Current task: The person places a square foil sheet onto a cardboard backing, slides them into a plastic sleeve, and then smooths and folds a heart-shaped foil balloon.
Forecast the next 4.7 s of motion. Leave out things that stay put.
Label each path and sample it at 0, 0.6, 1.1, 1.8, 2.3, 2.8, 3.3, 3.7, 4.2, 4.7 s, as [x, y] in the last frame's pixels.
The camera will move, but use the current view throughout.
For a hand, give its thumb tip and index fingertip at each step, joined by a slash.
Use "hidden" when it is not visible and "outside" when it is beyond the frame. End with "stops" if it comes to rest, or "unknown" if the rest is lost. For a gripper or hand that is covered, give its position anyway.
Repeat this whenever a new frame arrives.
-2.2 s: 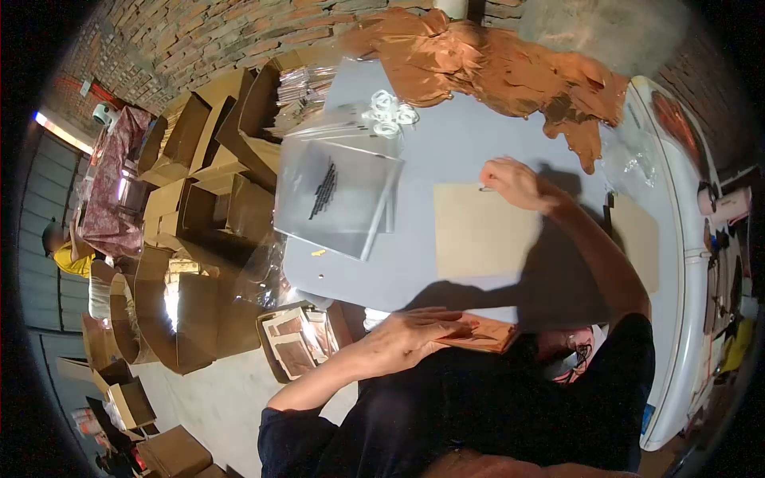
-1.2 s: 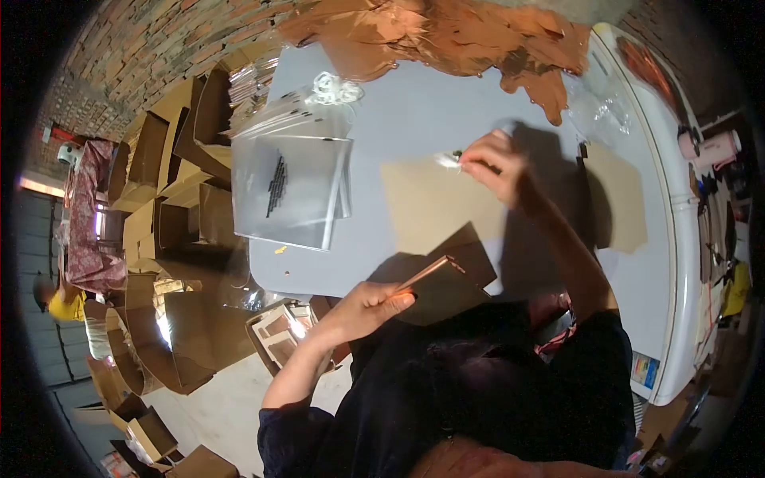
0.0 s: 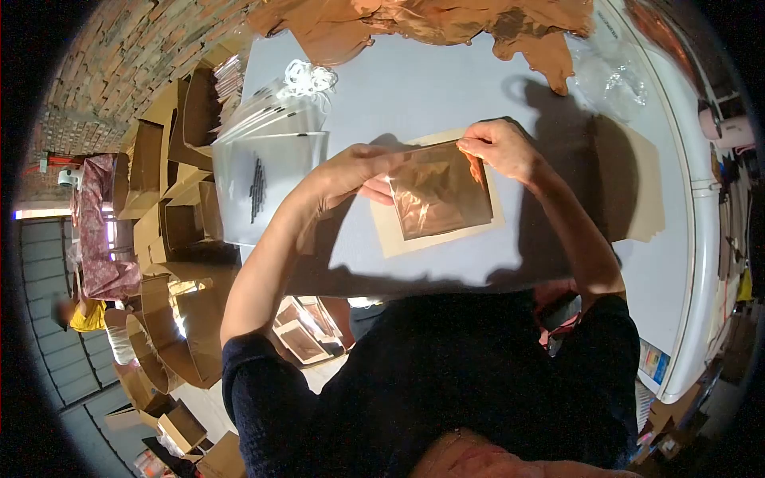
folded copper foil sheet: [439, 190] [447, 190] [451, 189] [447, 182] [451, 217] [458, 263] [458, 262] [454, 267] stops
tan cardboard backing: [432, 192] [432, 192] [432, 192] [432, 192] [432, 192] [444, 257] [445, 256] [444, 261] [455, 265] [453, 261]
left hand: [402, 155]/[404, 164] [456, 209]/[444, 166] [469, 217]/[454, 165] [452, 204]/[444, 156] [457, 229]/[453, 183] [463, 276]/[464, 236] [460, 276]/[462, 236] [449, 270]/[444, 225] [292, 197]/[273, 195] [266, 195]/[264, 196]
right hand: [459, 145]/[465, 154] [454, 144]/[465, 147] [458, 147]/[466, 146] [448, 193]/[456, 142] [462, 207]/[459, 166] [493, 318]/[493, 293] [463, 291]/[436, 285] [464, 282]/[436, 281] [475, 287]/[443, 299] [472, 285]/[441, 288]

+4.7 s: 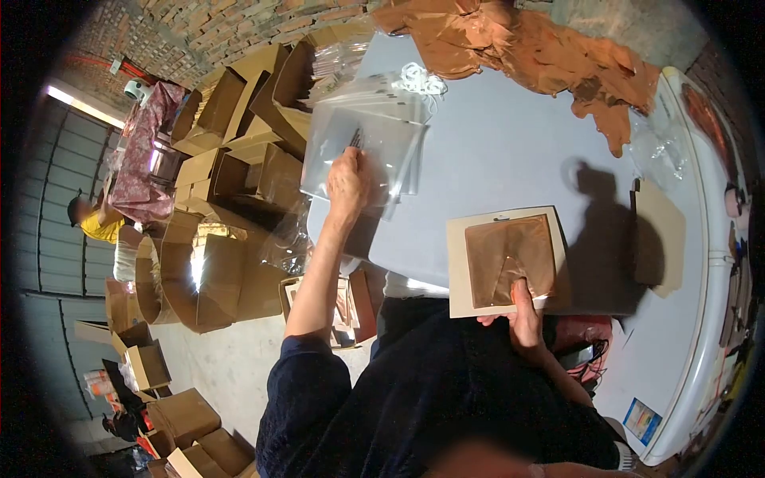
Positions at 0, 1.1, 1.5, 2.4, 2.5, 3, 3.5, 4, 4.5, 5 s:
folded copper foil sheet: [509, 261] [575, 281] [580, 292] [542, 288] [541, 287] [546, 280] [554, 274] [552, 271] [562, 271] [566, 269]
tan cardboard backing: [508, 262] [554, 277] [560, 290] [523, 286] [522, 285] [527, 278] [535, 270] [533, 269] [541, 272] [546, 271]
clear plastic sleeve: [361, 146] [523, 183] [523, 200] [521, 207] [517, 208] [513, 203] [518, 202] stops
left hand: [362, 159]/[359, 159] [521, 199]/[520, 188] [530, 230]/[519, 223] [535, 237]/[523, 237] [533, 239]/[522, 239] [529, 232]/[527, 222] [543, 226]/[544, 213] [546, 224]/[540, 219] [549, 222]/[541, 217] [550, 219]/[544, 215]
right hand: [523, 281]/[492, 283] [565, 315]/[579, 300] [580, 313]/[563, 304] [546, 318]/[543, 306] [549, 315]/[544, 306] [551, 304]/[546, 299] [560, 301]/[557, 297] [562, 292]/[545, 296] [577, 291]/[566, 294] [584, 284]/[572, 276]

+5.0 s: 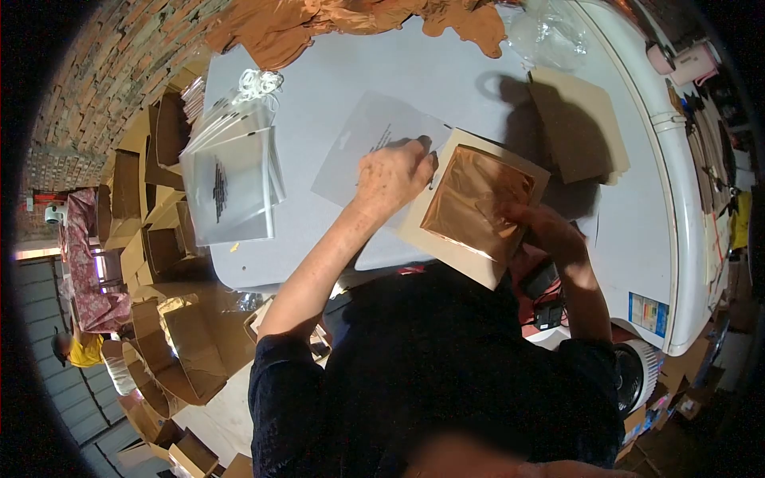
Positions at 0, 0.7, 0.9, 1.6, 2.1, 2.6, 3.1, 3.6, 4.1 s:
folded copper foil sheet: [477, 202] [477, 198] [479, 196] [471, 199] [471, 194] [453, 216] [421, 220] [400, 224] [396, 231]
tan cardboard backing: [473, 204] [472, 200] [475, 199] [466, 202] [465, 199] [448, 216] [418, 219] [400, 220] [394, 230]
clear plastic sleeve: [385, 151] [378, 153] [378, 155] [370, 160] [372, 164] [371, 172] [360, 161] [353, 148] [351, 164]
left hand: [428, 159]/[421, 158] [430, 153]/[421, 149] [427, 149]/[422, 147] [419, 153]/[417, 149] [421, 154]/[416, 149] [427, 174]/[415, 174] [407, 181]/[396, 176] [397, 186]/[384, 179] [297, 243]/[292, 231]
right hand: [504, 210]/[489, 206] [503, 203]/[490, 205] [504, 200]/[493, 203] [497, 204]/[486, 206] [496, 196]/[489, 207] [479, 225]/[472, 226] [436, 230]/[421, 233] [413, 241]/[401, 232] [417, 241]/[396, 244]

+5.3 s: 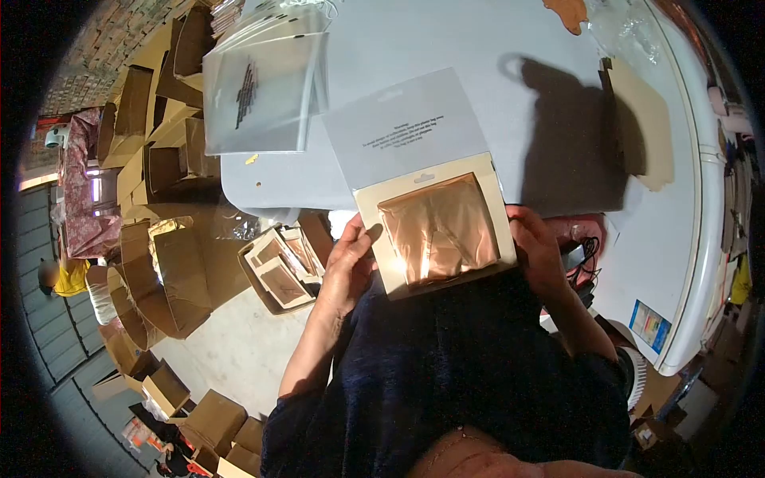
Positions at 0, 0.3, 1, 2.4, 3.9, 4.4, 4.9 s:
folded copper foil sheet: [438, 228] [437, 231] [440, 234] [447, 240] [439, 202] [434, 190] [428, 195]
tan cardboard backing: [435, 226] [435, 228] [438, 232] [445, 236] [434, 201] [430, 193] [426, 200]
clear plastic sleeve: [408, 135] [410, 140] [422, 139] [434, 158] [428, 147] [424, 144] [422, 152]
left hand: [368, 233]/[376, 210] [368, 236]/[376, 233] [373, 231]/[381, 230] [386, 242]/[384, 245] [416, 277]/[380, 200] [394, 238]/[370, 198] [375, 237]/[377, 230]
right hand: [512, 226]/[502, 215] [510, 228]/[500, 213] [507, 211]/[497, 212] [501, 227]/[495, 226] [495, 221]/[493, 225] [477, 243]/[478, 216] [487, 229]/[479, 231]

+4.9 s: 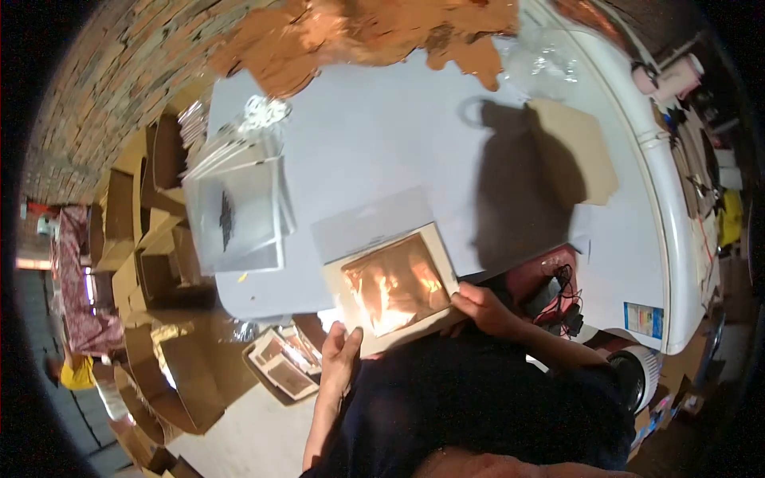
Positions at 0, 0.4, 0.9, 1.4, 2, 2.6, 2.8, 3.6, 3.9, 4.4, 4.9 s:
folded copper foil sheet: [394, 284] [391, 267] [390, 258] [391, 256] [392, 257] [397, 284] [396, 287] [403, 287] [405, 290] [399, 286] [395, 270]
tan cardboard backing: [393, 289] [395, 269] [389, 262] [392, 261] [393, 262] [399, 286] [398, 289] [400, 292] [403, 295] [396, 289] [394, 272]
clear plastic sleeve: [381, 250] [378, 232] [376, 230] [376, 233] [376, 231] [387, 251] [387, 252] [391, 259] [396, 267] [392, 274] [390, 262]
left hand: [357, 329]/[358, 322] [364, 324]/[358, 306] [364, 317]/[360, 303] [365, 313]/[363, 300] [365, 313]/[366, 301] [363, 331]/[365, 320] [360, 335]/[364, 323] [367, 336]/[364, 313] [374, 341]/[370, 322] [370, 338]/[370, 324] [370, 326]/[371, 316]
right hand: [451, 299]/[446, 302] [468, 257]/[468, 248] [550, 67]/[549, 68] [558, 67]/[558, 67] [468, 285]/[473, 275] [462, 281]/[471, 267] [475, 295]/[478, 277] [459, 312]/[455, 305] [460, 313]/[456, 318] [457, 304]/[463, 319] [456, 299]/[448, 303]

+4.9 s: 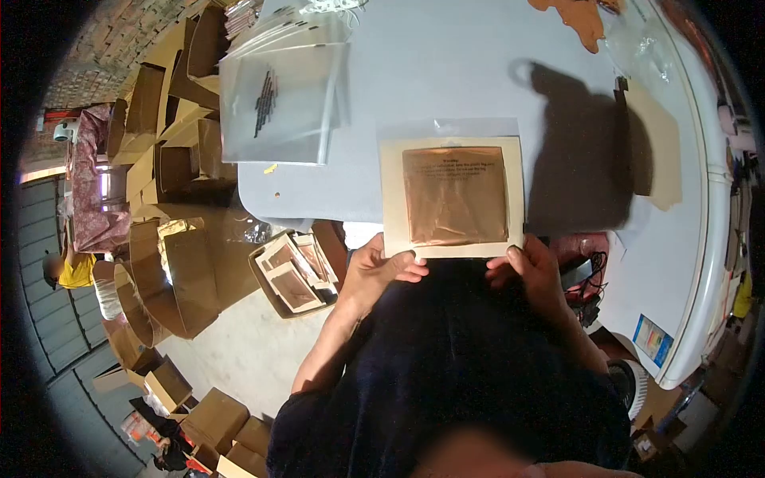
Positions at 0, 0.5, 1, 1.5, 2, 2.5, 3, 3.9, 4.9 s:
folded copper foil sheet: [454, 196] [452, 172] [459, 151] [469, 129] [455, 170] [447, 199] [449, 192] [447, 193] [444, 196]
tan cardboard backing: [452, 197] [453, 176] [462, 155] [474, 136] [456, 178] [445, 206] [446, 198] stops
clear plastic sleeve: [451, 185] [452, 171] [461, 151] [474, 131] [455, 173] [445, 200] stops
left hand: [410, 253]/[412, 242] [401, 223]/[407, 223] [394, 202]/[403, 212] [395, 186]/[402, 217] [401, 230]/[405, 224] [396, 257]/[391, 237] [399, 258]/[396, 240] [402, 258]/[389, 234] [403, 260]/[394, 241]
right hand: [512, 248]/[500, 249] [518, 221]/[505, 229] [522, 201]/[511, 195] [533, 163]/[521, 159] [509, 239]/[500, 241] [510, 262]/[511, 242] [504, 257]/[506, 232] [496, 257]/[521, 222] [490, 259]/[505, 238]

